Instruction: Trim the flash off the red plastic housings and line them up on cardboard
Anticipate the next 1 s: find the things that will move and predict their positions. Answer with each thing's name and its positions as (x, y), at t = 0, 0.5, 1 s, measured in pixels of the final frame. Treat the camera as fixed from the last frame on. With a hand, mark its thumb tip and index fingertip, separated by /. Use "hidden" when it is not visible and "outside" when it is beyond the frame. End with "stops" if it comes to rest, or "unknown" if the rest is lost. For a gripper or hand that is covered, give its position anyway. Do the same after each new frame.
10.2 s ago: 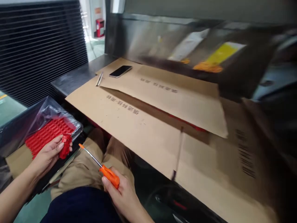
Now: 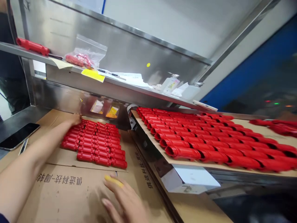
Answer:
row of red plastic housings: (74, 135) (74, 135) (64, 136)
left hand: (87, 118)/(86, 115) (85, 122)/(85, 118) (76, 122)/(76, 118)
right hand: (103, 201)/(102, 185) (69, 147)/(75, 133) (58, 150)/(64, 135)

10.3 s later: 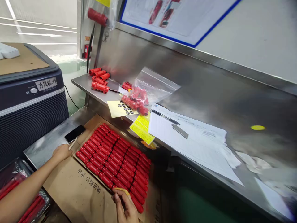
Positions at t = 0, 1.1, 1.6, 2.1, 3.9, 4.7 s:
cardboard sheet loaded with red housings: (116, 162) (113, 176) stops
cream-handled trimming knife: (72, 146) hidden hidden outside outside outside
red plastic housing: hidden (78, 168) (74, 220) outside outside outside
left hand: (74, 150)/(71, 148) (78, 171)/(79, 166) unknown

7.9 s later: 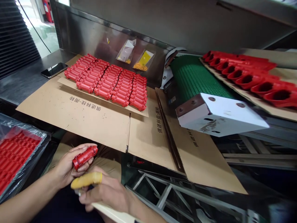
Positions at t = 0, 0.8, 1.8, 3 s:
cream-handled trimming knife: (110, 212) (118, 194) (121, 196) (124, 172)
left hand: (90, 148)/(95, 146) (82, 152)/(76, 148) (83, 152)/(77, 147) (84, 156)/(79, 146)
right hand: (79, 198)/(76, 193) (102, 173)/(97, 166) (102, 174)/(98, 166) (101, 163)/(101, 161)

